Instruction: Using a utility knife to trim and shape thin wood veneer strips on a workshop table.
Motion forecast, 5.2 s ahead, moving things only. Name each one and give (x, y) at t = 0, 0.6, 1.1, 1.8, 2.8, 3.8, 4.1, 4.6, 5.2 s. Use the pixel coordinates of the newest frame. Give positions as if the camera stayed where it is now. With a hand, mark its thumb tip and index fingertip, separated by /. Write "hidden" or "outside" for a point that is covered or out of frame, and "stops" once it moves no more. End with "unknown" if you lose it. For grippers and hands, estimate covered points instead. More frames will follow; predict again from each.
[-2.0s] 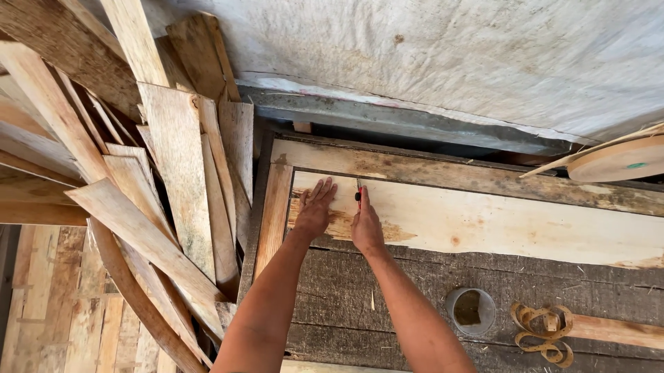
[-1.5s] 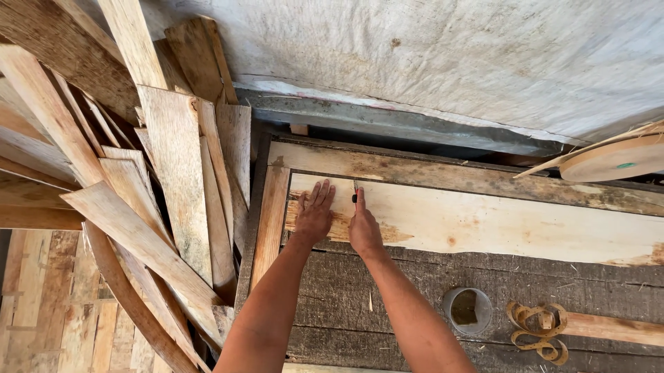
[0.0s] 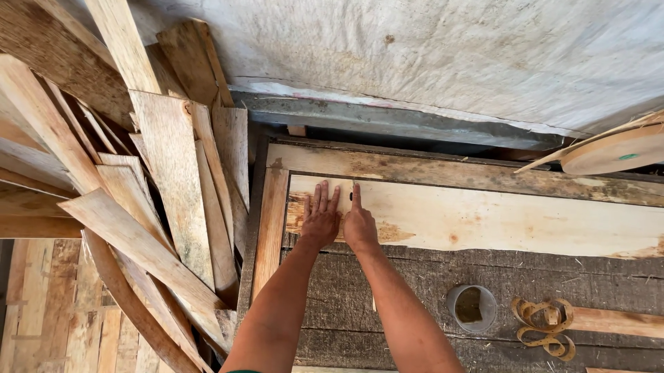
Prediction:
red utility knife: (353, 197) (351, 201) (350, 209) (349, 224) (348, 237) (349, 259) (351, 268) (354, 205) (351, 195)
left hand: (339, 211)/(337, 186) (338, 212)/(335, 187) (338, 212)/(335, 186) (338, 210)/(334, 185) (337, 231)/(336, 202) (339, 229)/(337, 199) (338, 230)/(336, 199) (336, 243)/(335, 202) (340, 240)/(336, 199)
right hand: (350, 215)/(362, 184) (349, 222)/(360, 191) (348, 228)/(360, 198) (348, 245)/(359, 213) (345, 259)/(357, 227) (343, 278)/(359, 246) (347, 288)/(362, 257) (352, 222)/(365, 195) (348, 211)/(363, 183)

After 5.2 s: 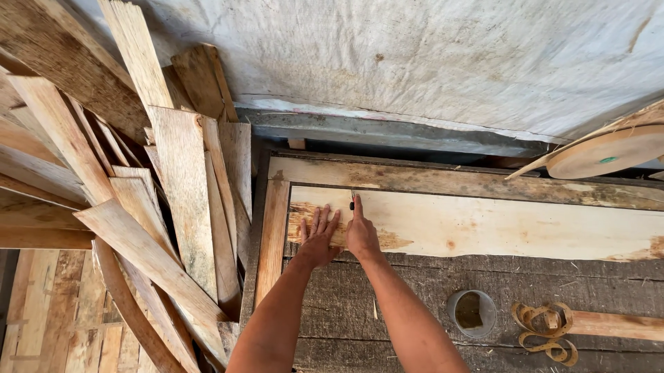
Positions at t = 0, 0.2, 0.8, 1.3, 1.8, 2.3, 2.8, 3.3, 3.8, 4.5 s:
red utility knife: (353, 206) (352, 204) (350, 254) (355, 240) (351, 205) (349, 216) (351, 272) (352, 208) (349, 205) (351, 267)
right hand: (350, 222)/(364, 195) (350, 220)/(361, 192) (347, 275)/(359, 242) (353, 256)/(365, 229) (349, 219)/(362, 194) (347, 235)/(358, 206) (350, 291)/(361, 261) (351, 223)/(361, 198) (349, 222)/(360, 194) (347, 287)/(359, 258)

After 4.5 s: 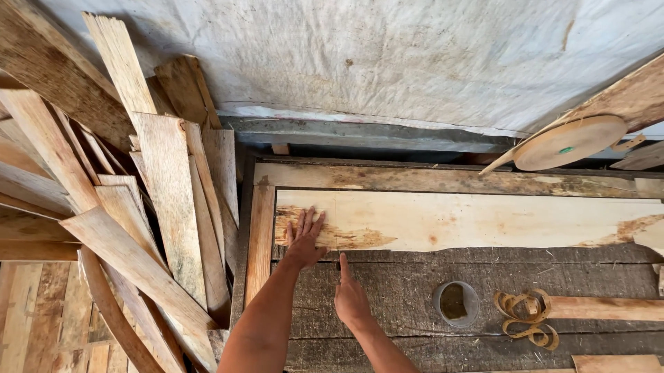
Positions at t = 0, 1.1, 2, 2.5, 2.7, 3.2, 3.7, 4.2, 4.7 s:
red utility knife: (340, 265) (338, 206) (345, 255) (339, 211) (337, 213) (335, 215) (337, 243) (341, 271) (366, 224)
left hand: (327, 252)/(322, 212) (328, 251)/(324, 211) (328, 252)/(321, 212) (328, 252)/(324, 212) (328, 252)/(324, 212) (330, 251)/(324, 211) (329, 251)/(322, 211) (330, 251)/(324, 211) (322, 242)/(294, 222)
right hand: (338, 285)/(348, 256) (337, 222)/(348, 194) (346, 273)/(354, 244) (339, 226)/(349, 200) (337, 232)/(347, 202) (332, 236)/(344, 203) (336, 262)/(345, 230) (342, 290)/(351, 261) (366, 235)/(367, 230)

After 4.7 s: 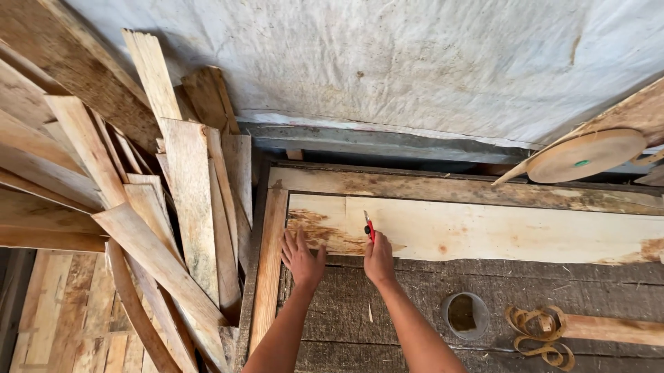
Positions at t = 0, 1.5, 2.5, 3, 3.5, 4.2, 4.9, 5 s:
red utility knife: (370, 229) (377, 239) (413, 278) (424, 250) (418, 250) (419, 249) (399, 252) (400, 251)
long pale veneer sheet: (503, 232) (503, 232) (503, 232) (503, 232) (502, 235) (480, 237) (459, 234) (460, 234)
small square stained veneer piece: (316, 224) (331, 285) (323, 304) (335, 301) stops
left hand: (326, 245)/(300, 225) (303, 276)/(309, 276) (347, 281)/(331, 274) (341, 261)/(328, 255) (343, 249)/(329, 247) (313, 255)/(307, 254) (308, 254)/(307, 257) (316, 252)/(315, 256)
right hand: (369, 239)/(371, 234) (375, 248)/(376, 243) (411, 291)/(416, 289) (424, 259)/(429, 258) (418, 260)/(423, 251) (417, 259)/(418, 253) (399, 261)/(401, 258) (400, 259)/(402, 254)

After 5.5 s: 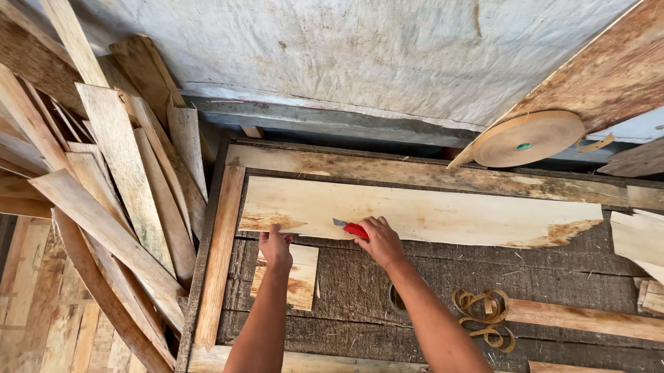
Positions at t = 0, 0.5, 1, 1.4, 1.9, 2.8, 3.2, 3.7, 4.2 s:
red utility knife: (354, 229) (355, 202) (359, 182) (353, 213) (350, 210) (273, 179) (261, 176) stops
long pale veneer sheet: (416, 216) (415, 205) (416, 211) (411, 212) (407, 210) (376, 200) stops
left hand: (278, 223)/(275, 229) (271, 214)/(277, 216) (295, 224)/(297, 228) (289, 225)/(295, 231) (289, 225)/(289, 239) (286, 201)/(266, 187) stops
right hand: (354, 243)/(361, 227) (368, 202)/(364, 197) (368, 188)/(366, 181) (360, 217)/(359, 209) (358, 218)/(357, 208) (286, 182)/(275, 173) (276, 179)/(265, 170) (273, 178)/(263, 171) (278, 175)/(266, 170)

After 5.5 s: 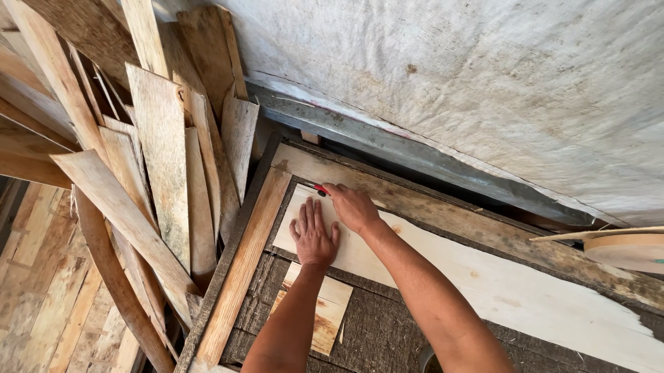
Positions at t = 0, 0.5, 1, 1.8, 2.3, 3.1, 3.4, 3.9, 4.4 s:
red utility knife: (321, 190) (314, 192) (317, 193) (341, 200) (358, 206) (383, 216) (392, 219) (413, 226) (425, 229)
right hand: (333, 198)/(325, 185) (329, 199)/(318, 187) (335, 199)/(323, 188) (361, 208)/(346, 196) (379, 215)/(363, 201) (406, 227)/(389, 210) (419, 229)/(397, 213) (445, 237)/(418, 219) (453, 241)/(431, 223)

